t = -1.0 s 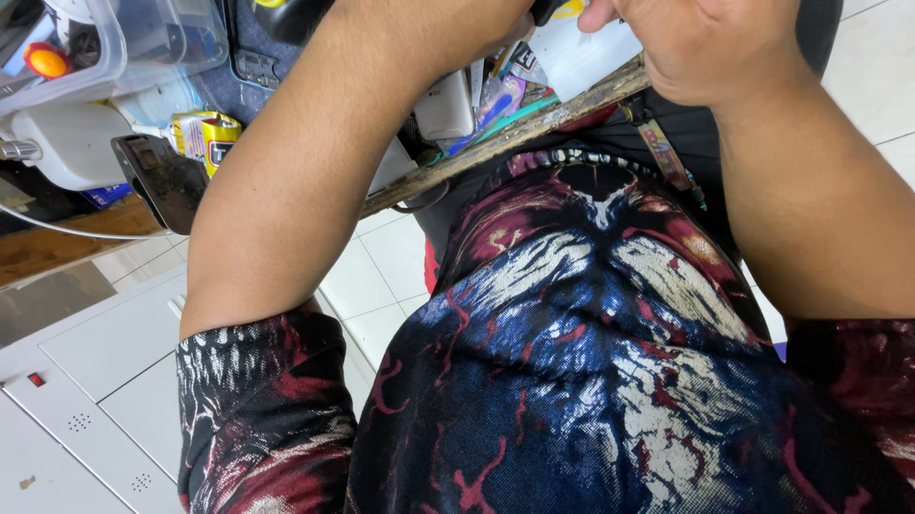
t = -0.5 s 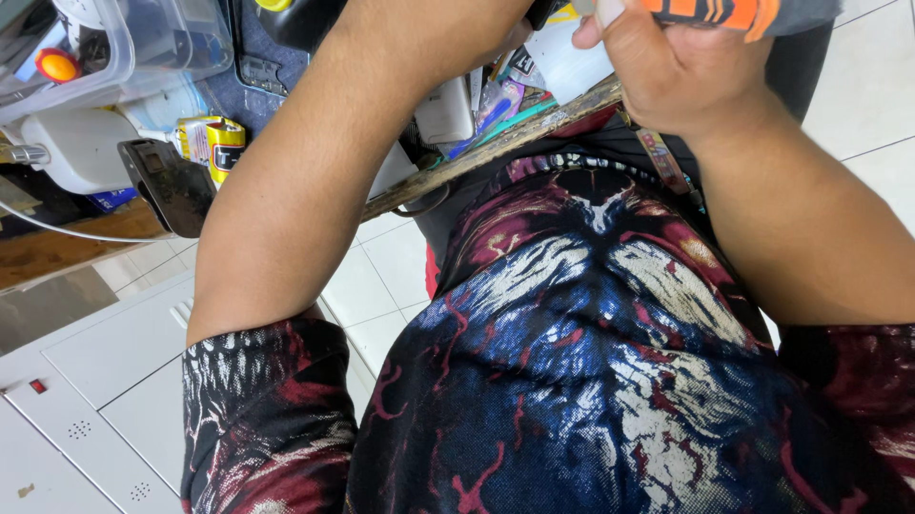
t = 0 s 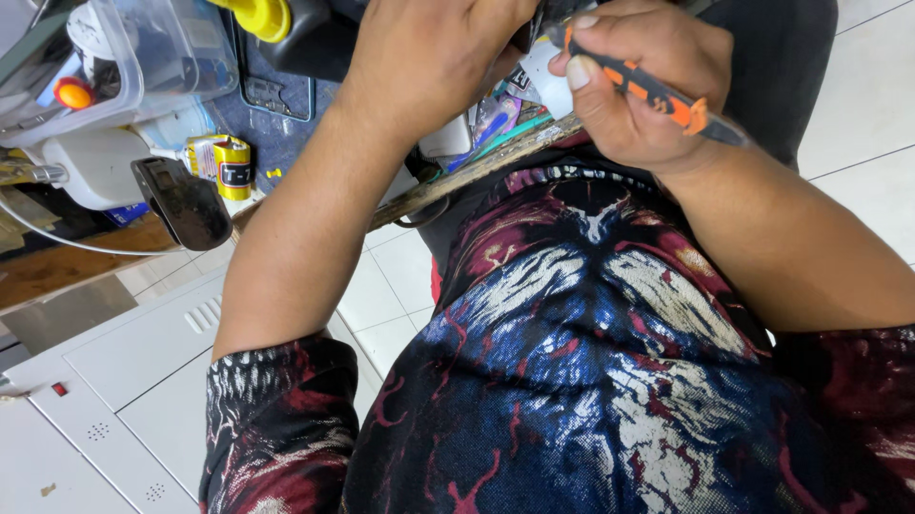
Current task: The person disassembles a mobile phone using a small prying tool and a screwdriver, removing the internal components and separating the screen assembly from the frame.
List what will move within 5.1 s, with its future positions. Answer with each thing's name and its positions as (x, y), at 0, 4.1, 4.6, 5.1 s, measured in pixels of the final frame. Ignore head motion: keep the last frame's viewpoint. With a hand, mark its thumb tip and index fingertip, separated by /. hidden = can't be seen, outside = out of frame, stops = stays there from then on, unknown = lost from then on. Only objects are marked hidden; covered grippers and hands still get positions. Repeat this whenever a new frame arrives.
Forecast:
orange and black prying tool: (650, 90) hidden outside outside

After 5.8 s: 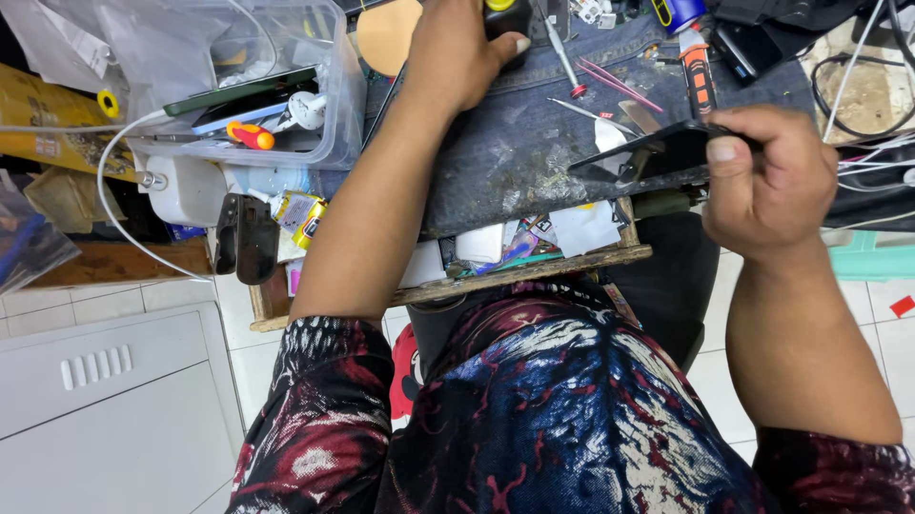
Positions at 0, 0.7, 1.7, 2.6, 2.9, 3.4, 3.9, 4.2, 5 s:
black phone screen assembly: (658, 153) (556, 125) (569, 152) (549, 151) (542, 147) (542, 159) (563, 170) (560, 170) (565, 161)
black bottle with yellow nozzle: (505, 19) (513, 52) stops
left hand: (524, 45)/outside (554, 165)/(565, 124) (579, 198)/(582, 119) (551, 201)/(545, 125) (537, 197)/(517, 121) (538, 211)/(514, 132) (560, 229)/(543, 149) (554, 227)/(537, 146) (552, 200)/(577, 177)
right hand: (725, 132)/(730, 123) (577, 135)/(596, 85) (595, 187)/(618, 111) (574, 186)/(597, 119) (558, 184)/(590, 126) (560, 189)/(589, 120) (585, 182)/(587, 128) (584, 180)/(589, 128) (607, 156)/(608, 104)

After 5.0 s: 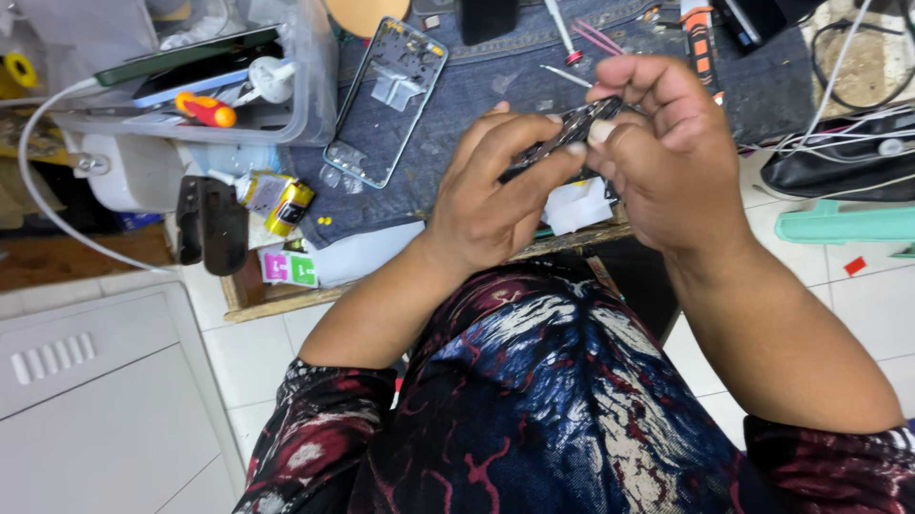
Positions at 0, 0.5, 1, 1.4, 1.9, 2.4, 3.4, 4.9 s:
black phone screen assembly: (562, 138) (557, 124) (541, 120) (506, 134) (519, 142) (524, 159) (493, 130) (528, 112)
orange and black prying tool: (699, 46) (699, 46) (699, 46) (699, 46) (699, 46) (762, 56) (698, 112) (670, 78)
left hand: (548, 183)/(576, 157) (518, 154)/(547, 140) (556, 157)/(513, 129) (552, 167)/(494, 152) (515, 155)/(485, 160) (527, 161)/(489, 190) (526, 110)/(490, 136) (520, 83)/(491, 111)
right hand: (607, 132)/(609, 73) (573, 119)/(587, 82) (689, 100)/(699, 74) (684, 114)/(689, 117) (695, 135)/(721, 125) (764, 106)/(792, 96) (609, 118)/(630, 98) (610, 96)/(613, 84)

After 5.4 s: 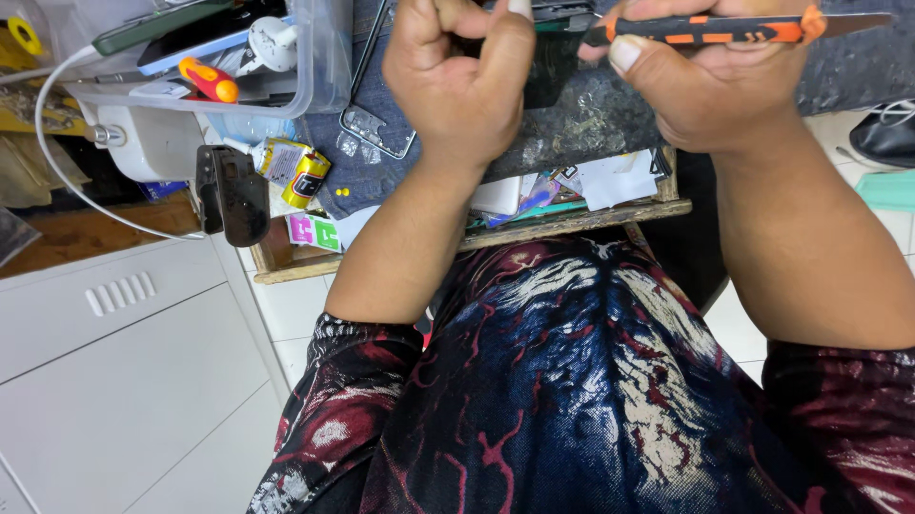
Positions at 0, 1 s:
black phone screen assembly: (543, 50) (545, 70)
orange and black prying tool: (722, 30) (691, 54)
right hand: (626, 44)/(634, 38) (604, 68)/(604, 78)

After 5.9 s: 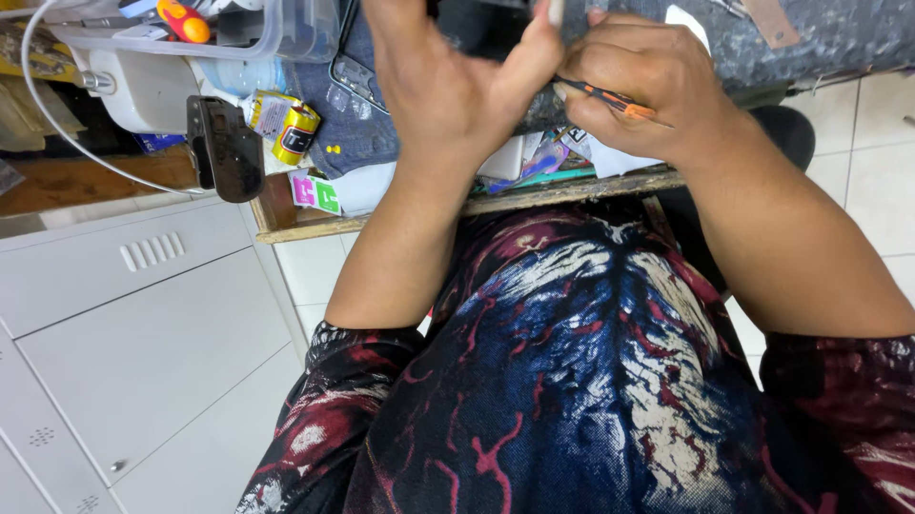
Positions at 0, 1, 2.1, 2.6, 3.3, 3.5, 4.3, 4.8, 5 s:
black phone screen assembly: hidden (465, 93) (482, 83) (561, 99) (538, 122) (535, 114) (542, 121) (537, 84) (550, 70)
orange and black prying tool: (615, 100) (653, 102) hidden outside stops
right hand: (569, 96)/(570, 75) (597, 118)/(585, 93) (645, 141)/(647, 25) (575, 160)/(530, 32) (564, 199)/(541, 142) (543, 190)/(540, 174) (561, 167)/(557, 190) (517, 176)/(569, 130) (504, 150)/(579, 91)

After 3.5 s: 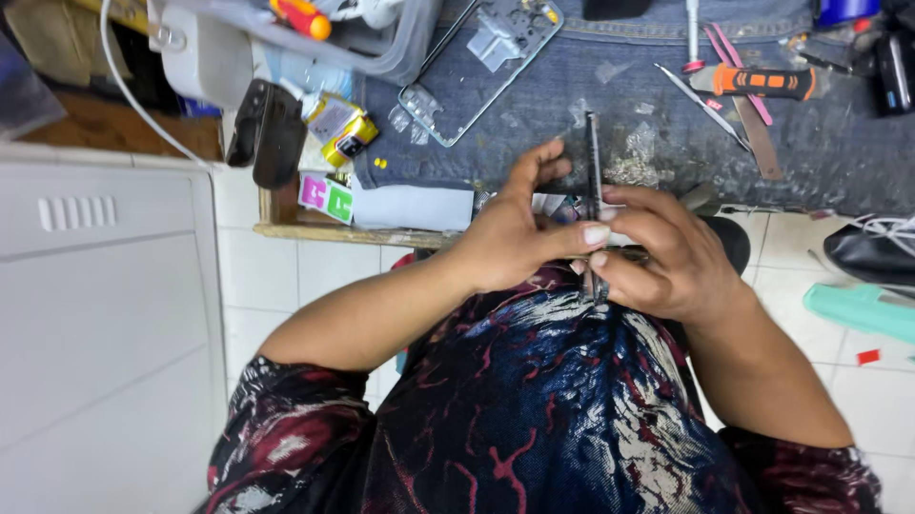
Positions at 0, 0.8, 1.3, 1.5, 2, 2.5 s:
black phone screen assembly: (593, 204) (594, 210) (613, 185) (630, 178) (626, 149) (589, 143)
orange and black prying tool: (762, 83) (762, 83) (762, 83) (762, 83) (762, 83) (749, 61)
left hand: (591, 230)/(552, 142) (584, 243)/(569, 112) (589, 300)/(616, 206) (595, 243)/(608, 191) (579, 208)/(622, 174) (597, 160)/(577, 146)
right hand: (586, 268)/(603, 258) (595, 249)/(603, 272) (566, 251)/(636, 229) (564, 228)/(658, 203) (616, 197)/(648, 169) (789, 88)/(800, 42)

